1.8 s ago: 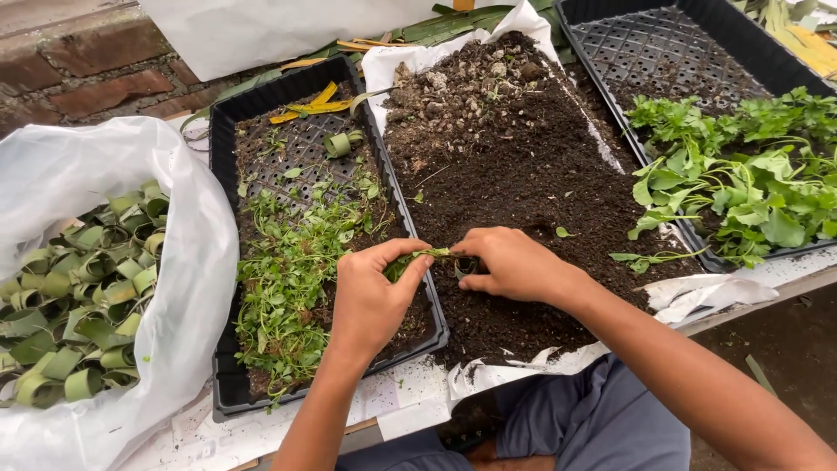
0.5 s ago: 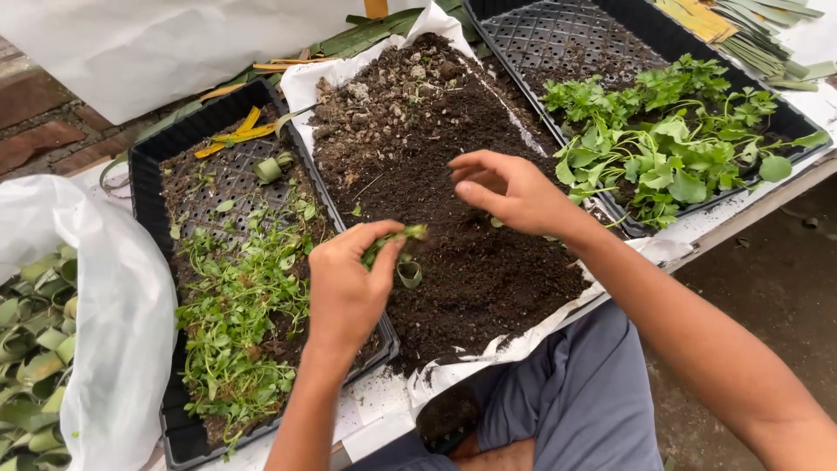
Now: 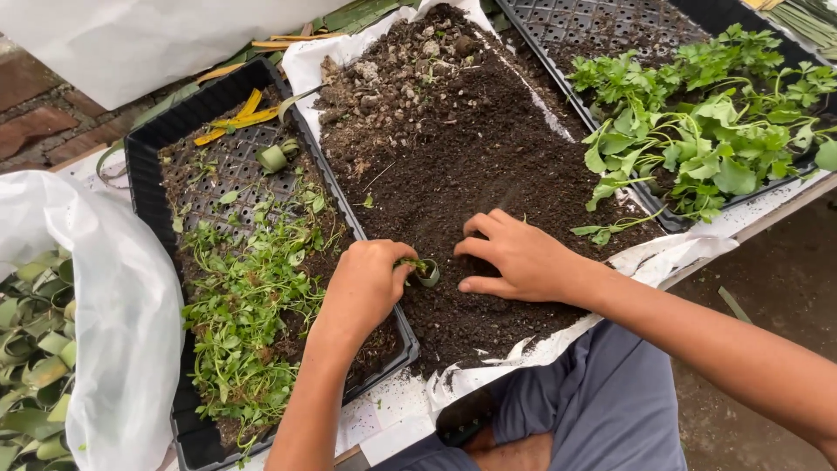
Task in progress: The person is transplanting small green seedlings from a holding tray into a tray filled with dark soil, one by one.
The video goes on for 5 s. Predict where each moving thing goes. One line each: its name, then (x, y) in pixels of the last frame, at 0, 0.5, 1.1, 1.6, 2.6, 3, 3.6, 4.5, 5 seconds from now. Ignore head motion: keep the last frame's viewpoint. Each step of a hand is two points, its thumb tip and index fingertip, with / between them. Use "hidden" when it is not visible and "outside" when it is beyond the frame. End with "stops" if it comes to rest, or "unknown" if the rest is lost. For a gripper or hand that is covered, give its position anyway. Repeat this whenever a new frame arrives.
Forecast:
small green seedling: (413, 264) (410, 263) (408, 253) (416, 257) (418, 254) (424, 250) (423, 253) (419, 253) (417, 257)
right hand: (460, 284)/(465, 253) (453, 195)/(446, 214) (458, 164)/(443, 199) (447, 278)/(424, 265) (437, 259)/(428, 246) (466, 263)/(431, 245) (458, 275)/(444, 238) (464, 269)/(429, 249) (459, 279)/(428, 262)

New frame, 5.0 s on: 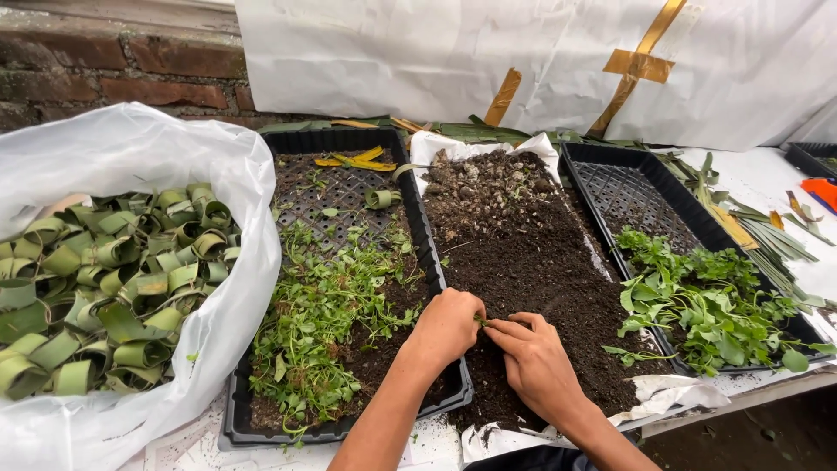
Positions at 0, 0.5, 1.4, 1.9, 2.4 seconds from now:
small green seedling: (479, 319) (475, 317) (596, 275) (632, 237) hidden
rolled leaf ring pot: (486, 330) (486, 330) (619, 271) hidden hidden
right hand: (508, 351)/(484, 328) (526, 340)/(507, 303) (620, 280)/(598, 257) (643, 244)/(639, 238) (666, 199)/(655, 185)

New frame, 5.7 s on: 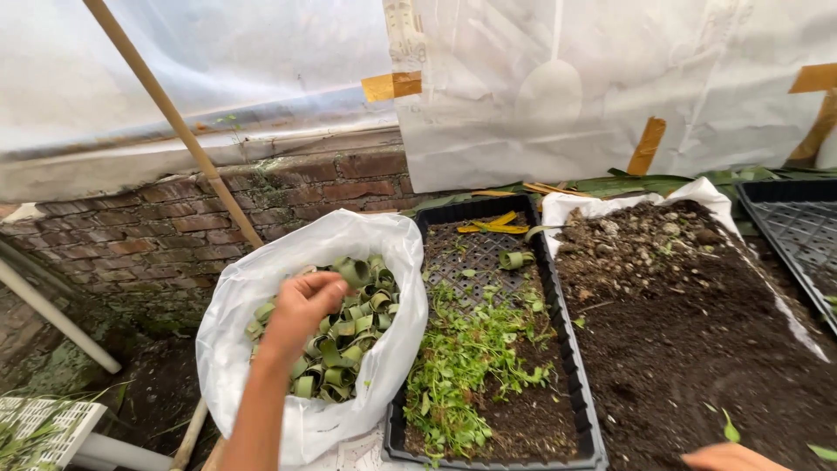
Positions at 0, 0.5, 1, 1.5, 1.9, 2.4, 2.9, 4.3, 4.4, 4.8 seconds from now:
rolled leaf ring pot: (351, 272) (769, 468) (707, 419) (694, 415) stops
broad-leaved seedling: hidden hidden hidden hidden hidden hidden hidden (442, 378) (439, 383) (465, 393)
left hand: (349, 293)/(356, 289) (670, 455)/(682, 445) outside/(461, 453) outside/(480, 462) (411, 416)/(414, 402) (482, 345)/(484, 362) (455, 390)/(462, 388) (440, 359)/(440, 349) (437, 356)/(437, 349) (455, 378)/(462, 371)

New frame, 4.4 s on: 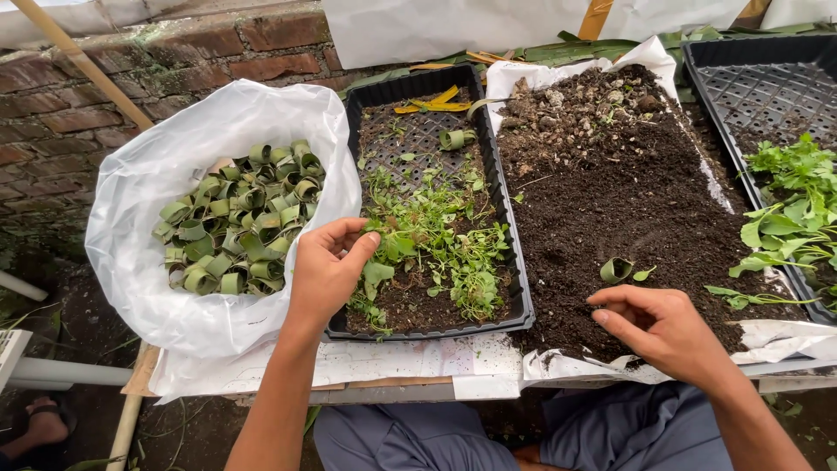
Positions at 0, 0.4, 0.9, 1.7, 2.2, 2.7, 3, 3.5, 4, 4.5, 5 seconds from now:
broad-leaved seedling: (381, 264) (407, 270) (469, 273) (438, 297) stops
small bunch of green seedlings: hidden hidden hidden (387, 217) (436, 236) (437, 255) (521, 190) (603, 281) (639, 336) (523, 265) (505, 250)
left hand: (374, 235)/(374, 229) (394, 254)/(402, 248) (387, 291)/(393, 285) (365, 200)/(365, 196) (423, 225)/(424, 212) (437, 255)/(435, 234) (418, 279)/(410, 256) (406, 224)/(412, 221) (409, 199)/(413, 197) (459, 201)/(464, 192) (501, 218)/(503, 211)
right hand: (598, 317)/(589, 309) (475, 275)/(456, 246) (484, 280)/(468, 269) (524, 425)/(512, 409) (509, 310)/(497, 277) (461, 254)/(454, 243) (539, 189)/(526, 181) (611, 266)/(594, 255) (637, 317)/(614, 308) (509, 250)/(503, 225) (517, 241)/(508, 225)

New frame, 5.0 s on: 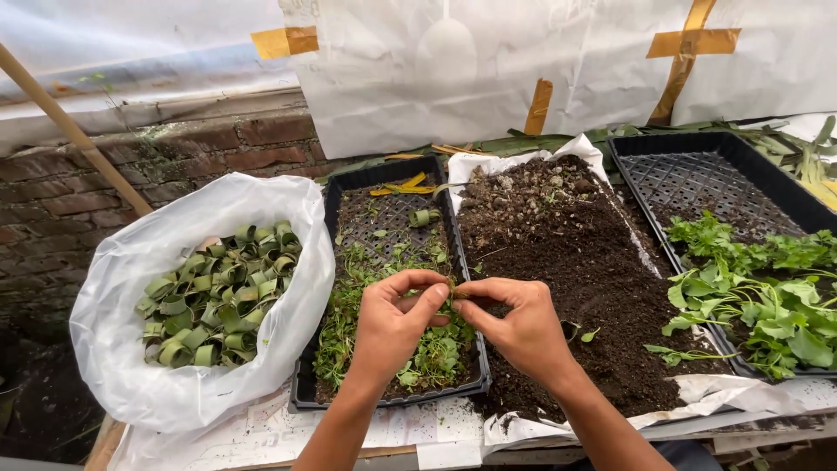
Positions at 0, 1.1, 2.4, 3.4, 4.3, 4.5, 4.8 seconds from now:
small bunch of green seedlings: (449, 314) (547, 348) (550, 327) (451, 337) (497, 327) (568, 309) (567, 310)
left hand: (443, 287)/(447, 281) (449, 315)/(464, 310) (561, 332)/(564, 301) (460, 336)/(465, 328) (503, 331)/(505, 322) (564, 308)/(569, 302) (567, 312)/(573, 307)
right hand: (459, 306)/(451, 293) (552, 328)/(537, 319) (553, 318)/(541, 304) (565, 332)/(552, 303) (562, 292)/(554, 297) (624, 264)/(613, 271) (642, 254)/(621, 267)

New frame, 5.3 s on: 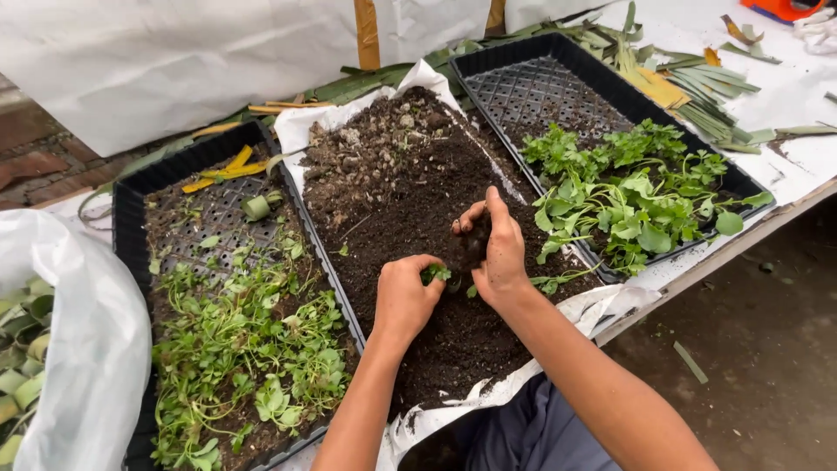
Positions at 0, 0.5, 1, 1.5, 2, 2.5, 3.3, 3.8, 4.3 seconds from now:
left hand: (440, 282)/(442, 270) (439, 278)/(443, 268) (437, 275)/(444, 265) (437, 277)/(440, 266) (437, 275)/(439, 265) (448, 259)/(438, 245) (441, 279)/(448, 262) (437, 277)/(442, 263) (448, 276)/(453, 263)
right hand: (494, 188)/(473, 217) (465, 265)/(449, 250) (476, 288)/(460, 271) (469, 279)/(462, 267) (478, 287)/(450, 280) (495, 330)/(496, 307) (478, 266)/(462, 242) (478, 302)/(451, 282) (481, 302)/(459, 279)

